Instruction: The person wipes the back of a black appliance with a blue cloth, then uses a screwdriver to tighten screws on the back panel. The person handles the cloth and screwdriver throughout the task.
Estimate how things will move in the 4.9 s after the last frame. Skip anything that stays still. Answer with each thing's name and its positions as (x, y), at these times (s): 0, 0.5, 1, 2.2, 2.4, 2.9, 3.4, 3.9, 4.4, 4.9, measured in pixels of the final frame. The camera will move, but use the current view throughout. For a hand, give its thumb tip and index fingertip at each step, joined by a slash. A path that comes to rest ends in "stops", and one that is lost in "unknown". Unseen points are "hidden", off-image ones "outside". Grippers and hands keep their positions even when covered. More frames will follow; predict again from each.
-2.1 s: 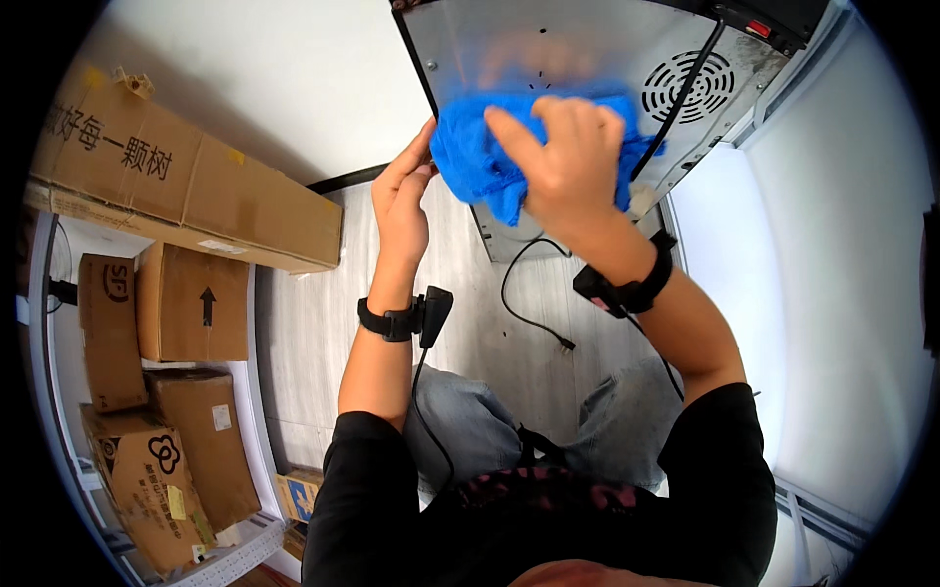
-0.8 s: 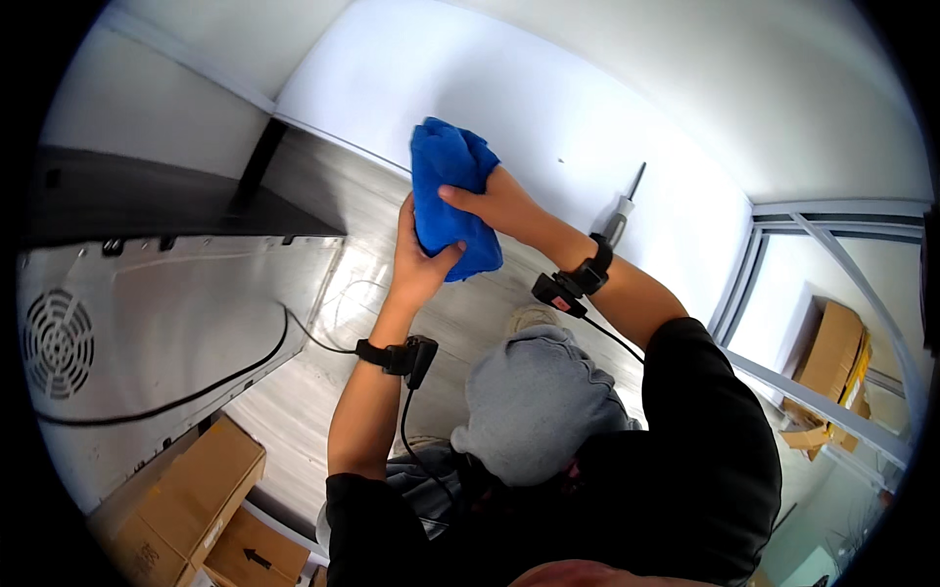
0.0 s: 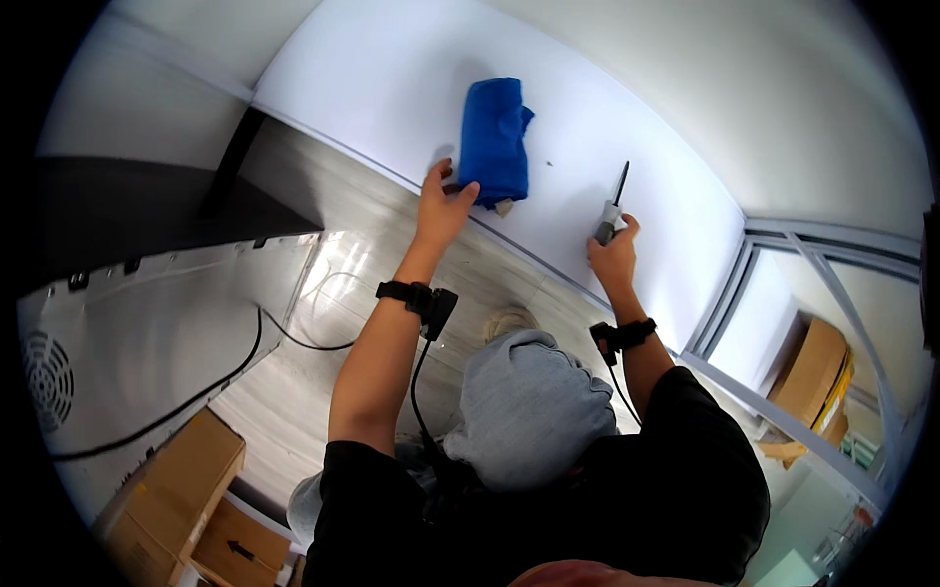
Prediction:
gray-handled screwdriver: (611, 214) (417, 65) hidden (75, 345) (65, 354) hidden hidden hidden hidden hidden
left hand: (476, 185)/(451, 162) (326, 260)/(319, 231) unknown
right hand: (594, 238)/(626, 217) (495, 137)/(496, 68) (95, 445)/(53, 344) (125, 413)/(149, 356) (100, 454)/(127, 381) unknown

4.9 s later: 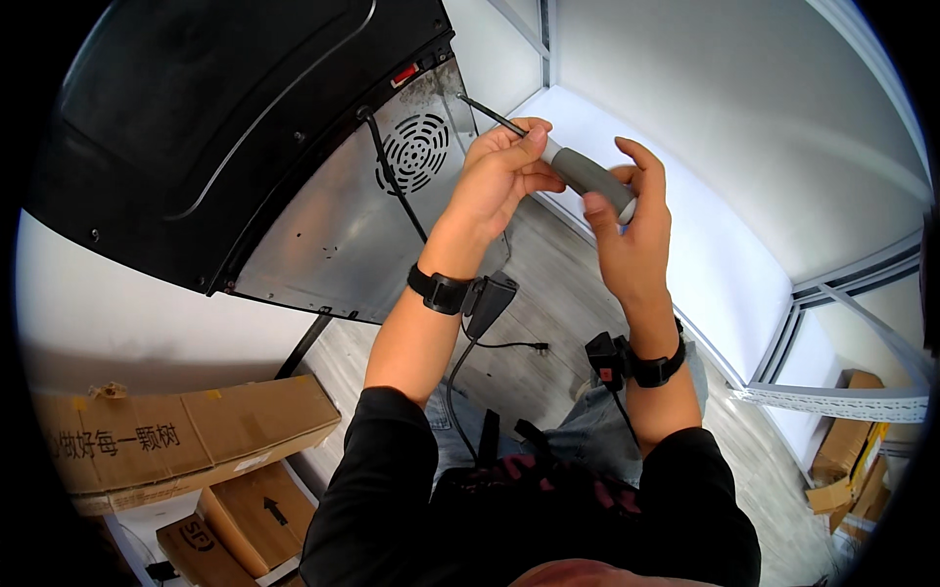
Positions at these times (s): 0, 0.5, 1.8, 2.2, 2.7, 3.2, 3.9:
gray-handled screwdriver: (548, 148) (549, 147) (550, 155) (551, 154) (548, 156) (540, 168) (544, 172)
left hand: (540, 126)/(554, 129) (539, 122)/(555, 123) (536, 131)/(546, 122) (542, 140)/(545, 128) (464, 105)/(483, 96) stops
right hand: (581, 193)/(606, 156) (582, 189)/(608, 155) (585, 185)/(603, 156) (575, 202)/(595, 157) (578, 206)/(584, 159) (553, 217)/(567, 175) (571, 218)/(575, 178)

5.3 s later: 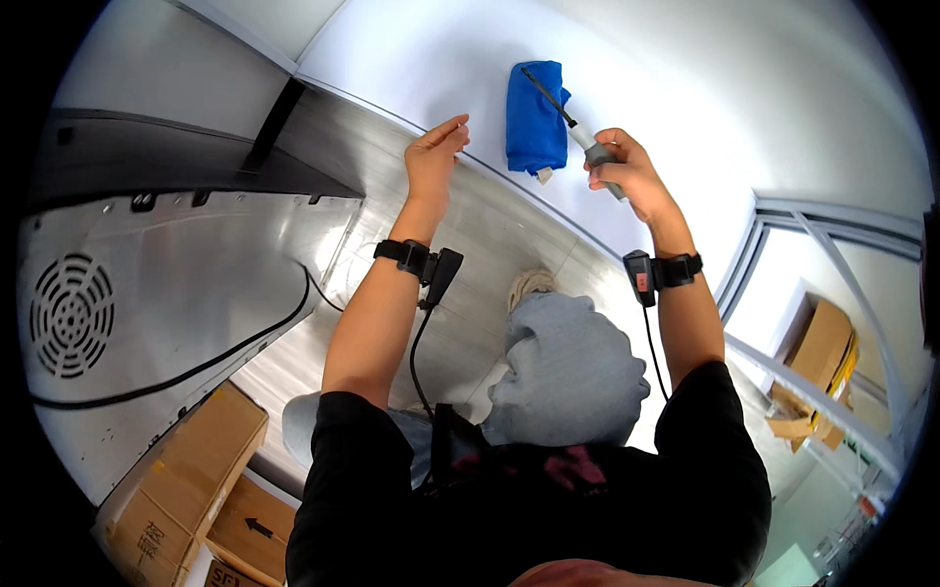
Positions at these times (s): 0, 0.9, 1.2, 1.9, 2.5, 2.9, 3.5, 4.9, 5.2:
blue cloth: (536, 119) (557, 120) (656, 161) (669, 189) stops
gray-handled screwdriver: (582, 136) (603, 106) (708, 165) (704, 198) (395, 92) (388, 141) (290, 195) (250, 215) (225, 214)
small metal screw: (466, 120) (482, 118) (486, 118) (486, 118) hidden hidden hidden hidden hidden
small metal screw: hidden hidden hidden hidden hidden hidden (159, 141) (142, 155) (138, 156)
left hand: (463, 126)/(468, 119) (537, 143)/(532, 118) (634, 197)/(612, 139) (529, 161)/(526, 153) (274, 166)/(289, 137) (200, 145)/(237, 92) (167, 148)/(196, 100) (174, 154)/(204, 127) (164, 154)/(183, 125)
right hand: (596, 165)/(588, 138) (569, 126)/(582, 117) (672, 182)/(674, 158) (671, 194)/(684, 199) (459, 150)/(419, 84) (504, 219)/(440, 120) (369, 275)/(397, 223) (339, 315)/(287, 291) (317, 390)/(356, 233)

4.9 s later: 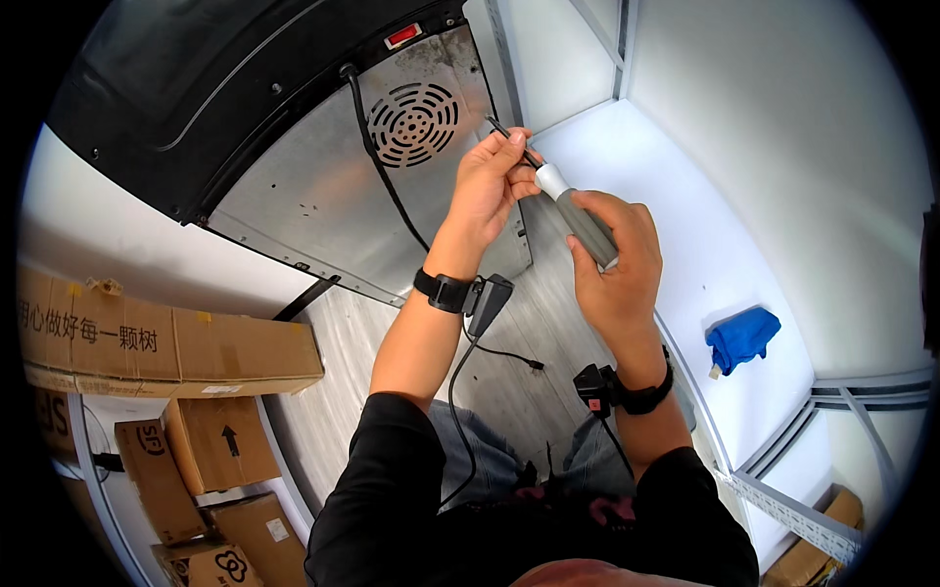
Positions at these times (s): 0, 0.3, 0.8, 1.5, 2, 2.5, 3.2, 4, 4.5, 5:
gray-handled screwdriver: (551, 181) (546, 170) (544, 181) (552, 179) (555, 186) (561, 187) (577, 196) (695, 232) stops
small metal screw: (486, 117) (488, 115) (486, 118) (490, 119) (491, 121) (495, 121) (500, 132) (642, 246) (649, 263) hidden
left hand: (510, 132)/(527, 134) (507, 128)/(523, 125) (518, 136)/(538, 147) (539, 155)/(558, 149) (543, 166)/(558, 155) (484, 129)/(514, 128) (488, 131)/(511, 136) (643, 242)/(648, 243) (646, 267)/(651, 257) (655, 262)/(654, 250)
right hand: (573, 237)/(588, 196) (562, 244)/(608, 202) (572, 250)/(598, 202) (568, 250)/(611, 202) (575, 245)/(602, 206) (589, 245)/(600, 212) (604, 251)/(617, 227) (713, 255)/(714, 248) stops

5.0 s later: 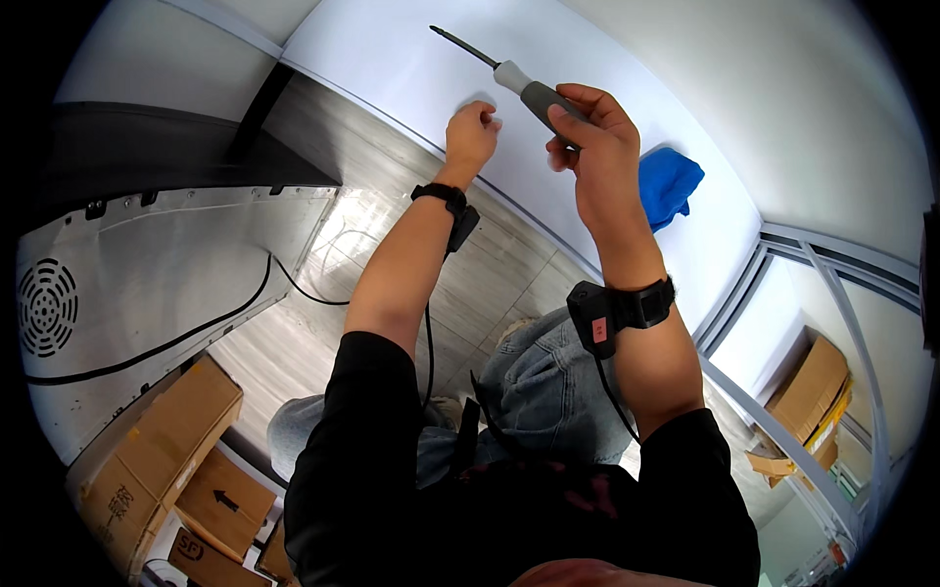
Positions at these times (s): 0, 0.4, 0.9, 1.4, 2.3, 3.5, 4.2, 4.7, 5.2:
gray-handled screwdriver: (513, 78) (464, 78) (275, 191) (235, 222) (234, 221) (210, 225) (220, 230) stops
left hand: (495, 124)/(489, 108) (444, 144)/(448, 137) (185, 167)/(208, 134) (161, 183)/(175, 153) (158, 182)/(170, 154) (165, 184)/(177, 167) (170, 183)/(185, 159) (168, 181)/(189, 170) (187, 203)/(214, 165)
right hand: (555, 108)/(559, 93) (512, 101)/(513, 93) (326, 212)/(324, 192) (278, 259)/(281, 234) (276, 242)/(282, 236) (253, 290)/(228, 272) (254, 288)/(247, 237) (264, 295)/(238, 243) (266, 301)/(255, 227)

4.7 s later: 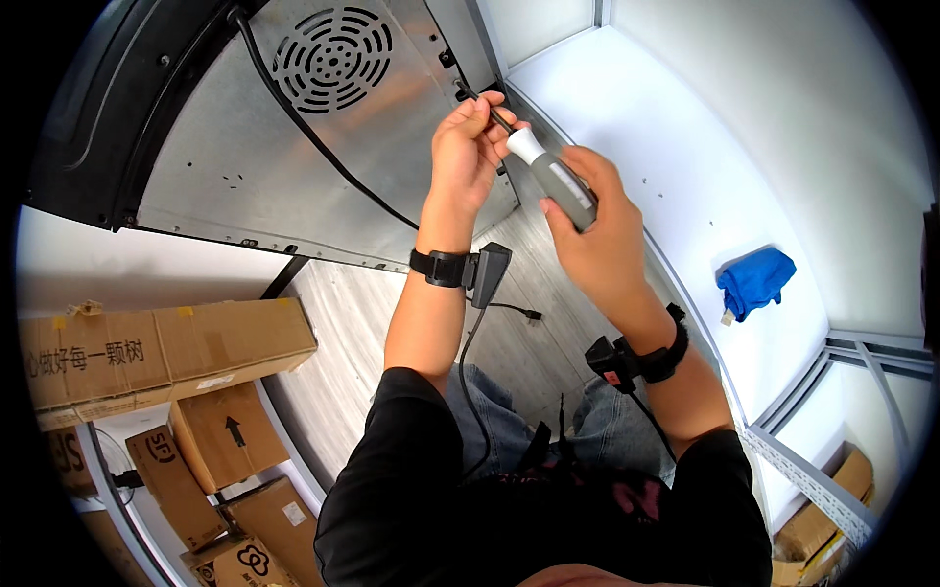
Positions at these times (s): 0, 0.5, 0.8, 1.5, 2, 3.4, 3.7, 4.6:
gray-handled screwdriver: (524, 145) (526, 148) (528, 148) (525, 157) (525, 160) (706, 210) (712, 202) (578, 181)
small metal screw: (458, 82) (458, 84) (460, 84) (460, 85) (462, 86) (653, 165) (644, 186) hidden
left hand: (481, 94)/(502, 99) (515, 114)/(529, 109) (525, 130)/(534, 117) (524, 134)/(530, 114) (509, 123)/(514, 99) (641, 158)/(647, 163) (640, 187)/(641, 187) (520, 147)/(540, 141)
right hand: (551, 206)/(564, 158) (550, 210)/(571, 159) (545, 208)/(572, 152) (551, 198)/(558, 167) (544, 202)/(547, 173) (725, 229)/(718, 219) (729, 220)/(723, 212) (610, 198)/(603, 185)

